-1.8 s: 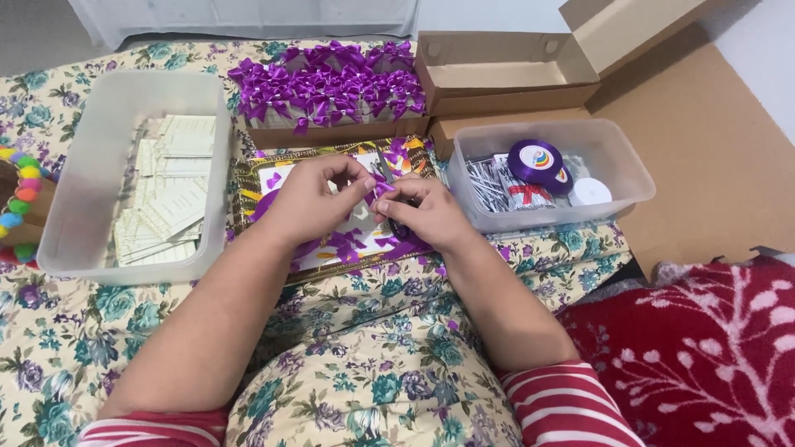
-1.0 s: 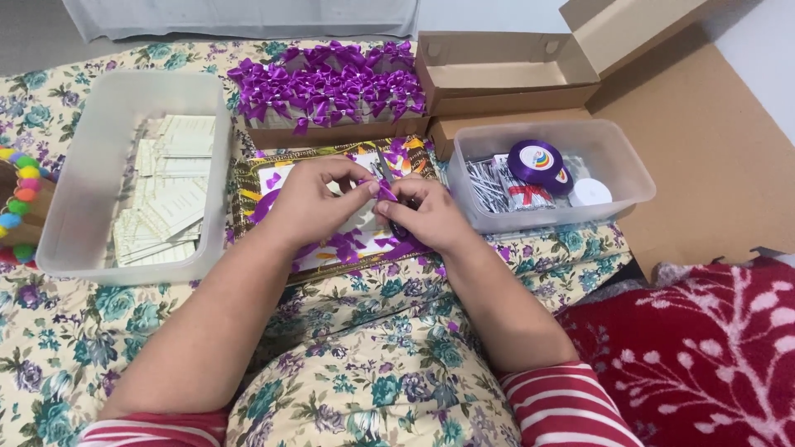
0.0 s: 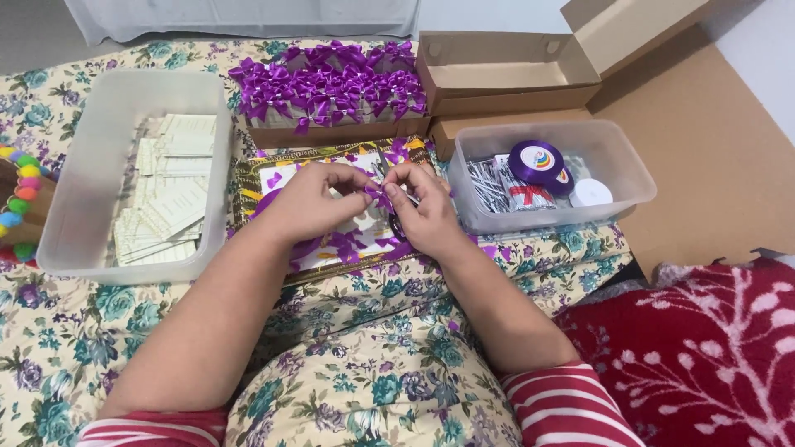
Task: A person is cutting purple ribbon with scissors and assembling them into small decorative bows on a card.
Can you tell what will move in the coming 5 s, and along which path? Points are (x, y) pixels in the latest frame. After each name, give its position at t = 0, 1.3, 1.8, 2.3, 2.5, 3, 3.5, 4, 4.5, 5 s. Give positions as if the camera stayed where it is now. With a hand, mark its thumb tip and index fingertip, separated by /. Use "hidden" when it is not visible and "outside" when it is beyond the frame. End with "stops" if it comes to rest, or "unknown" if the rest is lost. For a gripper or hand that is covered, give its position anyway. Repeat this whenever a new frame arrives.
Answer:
small purple ribbon bow: (376, 195) (373, 188) (394, 185) (366, 222) (362, 237) stops
cream paper card: hidden hidden hidden hidden hidden (351, 189) (352, 170) (348, 151) (343, 135) (345, 128)
black-handled scissors: (394, 205) (394, 205) (394, 205) (394, 205) (394, 205) (387, 195) (386, 204) (393, 161) (391, 169) (391, 169)
left hand: (364, 205)/(369, 200) (365, 204)/(369, 200) (347, 170)/(351, 165) (341, 211)/(330, 192) (339, 209)/(334, 185) (341, 210)/(338, 185) (338, 172)/(338, 162) (332, 157)/(329, 151) (331, 141)/(326, 146) (333, 132)/(329, 147)
right hand: (389, 187)/(387, 185) (379, 196)/(382, 186) (395, 186)/(399, 187) (368, 212)/(371, 208) (387, 188)/(380, 170) (388, 220)/(383, 184) (390, 229)/(382, 189) (412, 195)/(393, 170) (383, 219)/(401, 193) (390, 207)/(400, 189)

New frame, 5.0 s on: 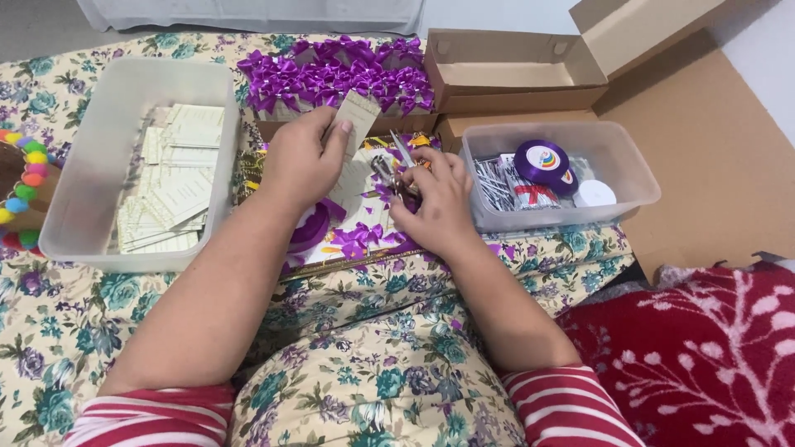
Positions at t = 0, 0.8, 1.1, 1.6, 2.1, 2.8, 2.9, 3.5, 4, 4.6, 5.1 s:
cream paper card: (354, 123) (368, 145) (373, 149) (372, 149) (367, 149) (365, 159) (365, 159) (362, 163) (360, 162) (336, 121) (342, 121)
metal hole punch pliers: (393, 181) (426, 173) (430, 161) (434, 171) (413, 175) (408, 177) (408, 177) (406, 180) (404, 179) (409, 152) (374, 180)
left hand: (342, 126)/(337, 142) (354, 128)/(359, 137) (366, 136)/(358, 141) (358, 121)/(369, 126) (376, 143)/(381, 124) (377, 156)/(383, 143) (378, 158)/(383, 145) (376, 159)/(386, 149) (375, 160)/(385, 154) (344, 117)/(344, 104) (343, 121)/(341, 110)
right hand: (395, 203)/(406, 186) (402, 181)/(419, 166) (399, 177)/(423, 181) (411, 177)/(404, 166) (423, 188)/(417, 172) (420, 199)/(417, 191) (422, 198)/(416, 192) (422, 201)/(418, 197) (422, 203)/(416, 198) (410, 176)/(427, 170) (381, 197)/(387, 182)

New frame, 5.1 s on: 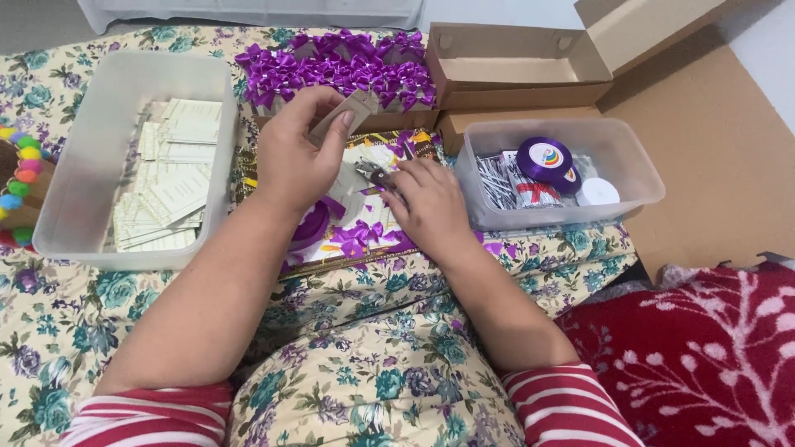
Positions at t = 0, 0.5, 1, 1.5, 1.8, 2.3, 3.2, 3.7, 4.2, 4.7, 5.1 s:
small purple ribbon bow: (368, 231) (368, 226) (425, 166) (427, 168) (420, 167) (402, 170) (397, 173) (393, 170) (383, 168) (396, 179) (396, 179)
cream paper card: (345, 117) (356, 123) (384, 170) (388, 186) (386, 186) (386, 191) (378, 184) (374, 184) (365, 180) (371, 210) (381, 211)
metal hole punch pliers: (378, 176) (394, 203) (394, 203) (394, 203) (394, 203) (394, 203) (394, 203) (394, 203) (394, 203) hidden hidden
left hand: (346, 117)/(344, 105) (354, 126)/(356, 105) (374, 173)/(390, 145) (382, 192)/(395, 146) (382, 194)/(396, 145) (384, 193)/(398, 148) (389, 170)/(393, 165) (390, 171)/(392, 171) (385, 171)/(380, 157) (393, 184)/(393, 137) (388, 179)/(397, 129)
right hand: (384, 194)/(391, 179) (368, 222)/(373, 218) (434, 165)/(444, 158) (433, 164)/(436, 166) (423, 169)/(428, 165) (415, 173)/(412, 161) (423, 184)/(401, 160) (436, 185)/(404, 167) (409, 215)/(387, 168) (396, 189)/(405, 169) (402, 185)/(401, 172)

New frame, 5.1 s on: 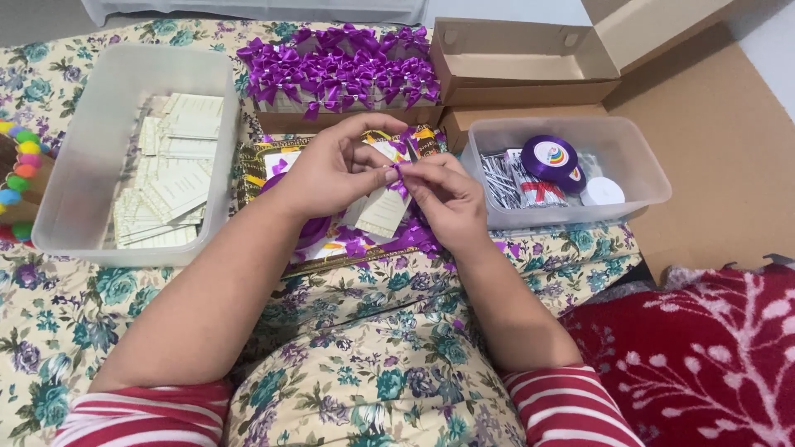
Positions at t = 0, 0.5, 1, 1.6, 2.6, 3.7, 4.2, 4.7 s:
right hand: (405, 182)/(404, 169) (389, 198)/(397, 180) (405, 181)/(405, 175) (397, 187)/(401, 175) (406, 180)/(405, 170) (406, 180)/(413, 170) (399, 184)/(417, 177) (410, 183)/(407, 176)

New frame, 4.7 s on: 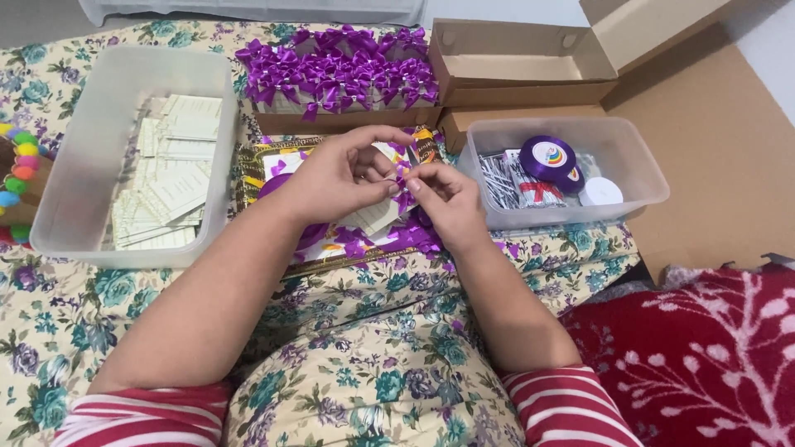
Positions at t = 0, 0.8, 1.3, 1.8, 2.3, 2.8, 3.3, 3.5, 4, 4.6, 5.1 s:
left hand: (390, 190)/(408, 138) (395, 192)/(408, 137) (395, 189)/(413, 138) (392, 181)/(401, 122) (390, 185)/(402, 121) (388, 184)/(398, 116) (390, 188)/(398, 121) (388, 183)/(395, 114) (389, 183)/(397, 120) (391, 185)/(404, 123) (386, 180)/(396, 121)

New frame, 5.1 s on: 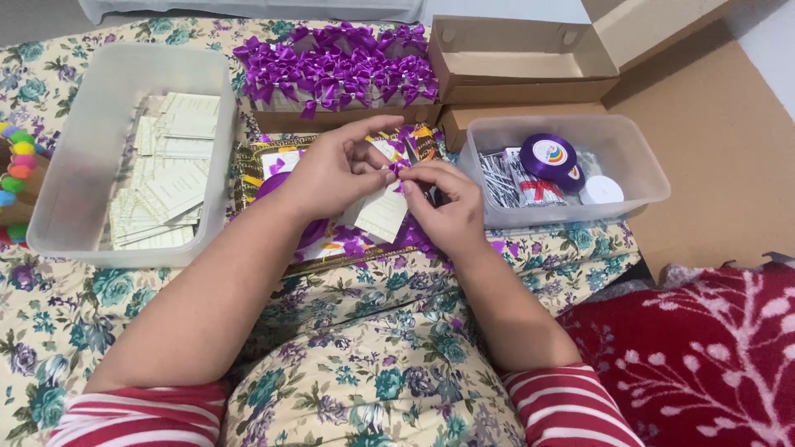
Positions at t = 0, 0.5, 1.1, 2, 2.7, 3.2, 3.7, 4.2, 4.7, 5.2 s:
left hand: (386, 180)/(396, 120) (389, 183)/(403, 121) (399, 185)/(399, 120) (393, 192)/(414, 141) (396, 188)/(408, 124) (391, 185)/(397, 126) (395, 180)/(392, 117) (394, 182)/(398, 115) (391, 181)/(394, 124) (376, 162)/(390, 111)
right hand: (405, 182)/(403, 176) (403, 184)/(409, 175) (419, 173)/(414, 163) (410, 182)/(408, 187) (413, 177)/(408, 181) (416, 188)/(396, 177) (399, 187)/(404, 170) (401, 183)/(400, 177) (398, 191)/(407, 173) (402, 193)/(417, 159)

